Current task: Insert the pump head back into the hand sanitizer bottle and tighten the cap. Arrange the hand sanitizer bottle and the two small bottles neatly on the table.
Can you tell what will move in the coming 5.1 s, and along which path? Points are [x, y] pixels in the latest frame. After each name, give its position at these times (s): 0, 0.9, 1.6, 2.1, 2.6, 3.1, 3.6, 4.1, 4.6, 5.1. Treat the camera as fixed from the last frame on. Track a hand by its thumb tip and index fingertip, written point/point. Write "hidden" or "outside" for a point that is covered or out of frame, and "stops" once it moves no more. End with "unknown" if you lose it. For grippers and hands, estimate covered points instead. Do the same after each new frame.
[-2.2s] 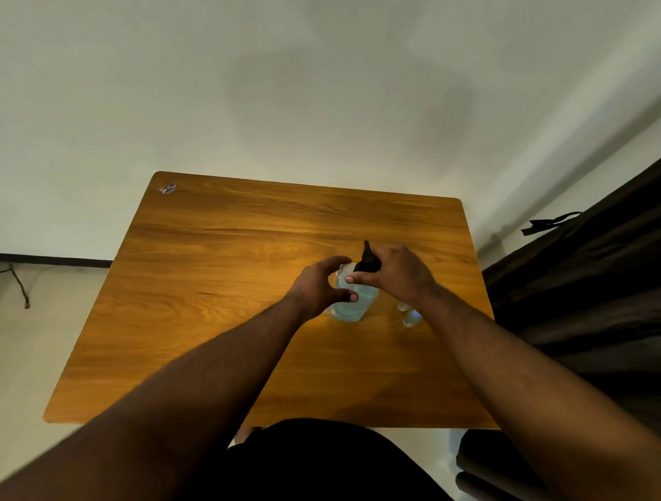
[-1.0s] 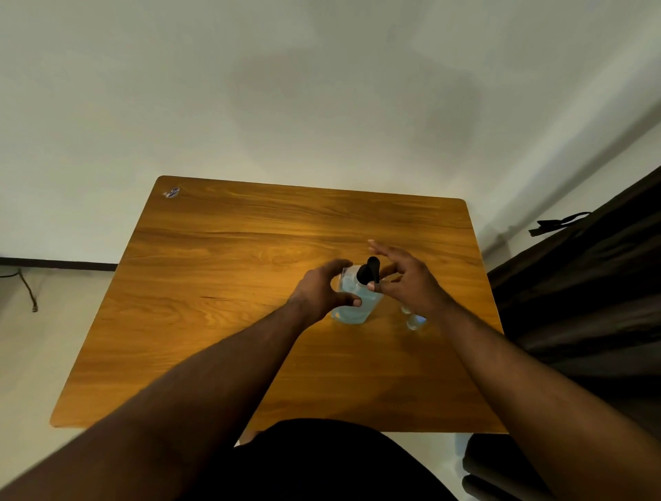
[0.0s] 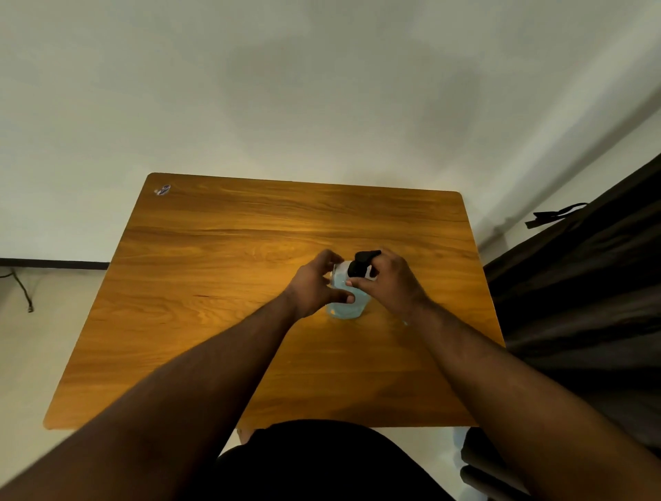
black pump head with tube: [359, 264] [362, 264] [235, 205] [157, 137] [153, 133] [153, 134] [153, 134] [153, 134] [153, 134] hidden
clear bottle of blue sanitizer: [348, 292] [348, 292] [249, 247] [182, 185] stops
small bottle with blue cap: [403, 302] [403, 302] [403, 302] [403, 302] [403, 302] [403, 302] [403, 302] [397, 299] [402, 265] [414, 203]
small bottle with blue cap: [413, 315] [413, 315] [413, 315] [413, 315] [413, 315] [413, 315] [413, 315] [424, 312] [447, 266] [448, 198]
left hand: [355, 300]/[342, 265] [358, 304]/[345, 268] [218, 264]/[194, 220] [161, 239]/[142, 203] [173, 242]/[165, 207] [215, 254]/[207, 224] [377, 311]/[370, 277] [408, 308]/[405, 293] [419, 274]/[410, 262] [426, 205]/[419, 194]
right hand: [348, 281]/[355, 262] [351, 278]/[354, 263] [226, 221]/[241, 205] [151, 152]/[168, 144] [146, 149]/[165, 136] [214, 182]/[220, 171] [425, 268]/[421, 259] [413, 331]/[415, 308] [434, 273]/[440, 272] [436, 205]/[444, 206]

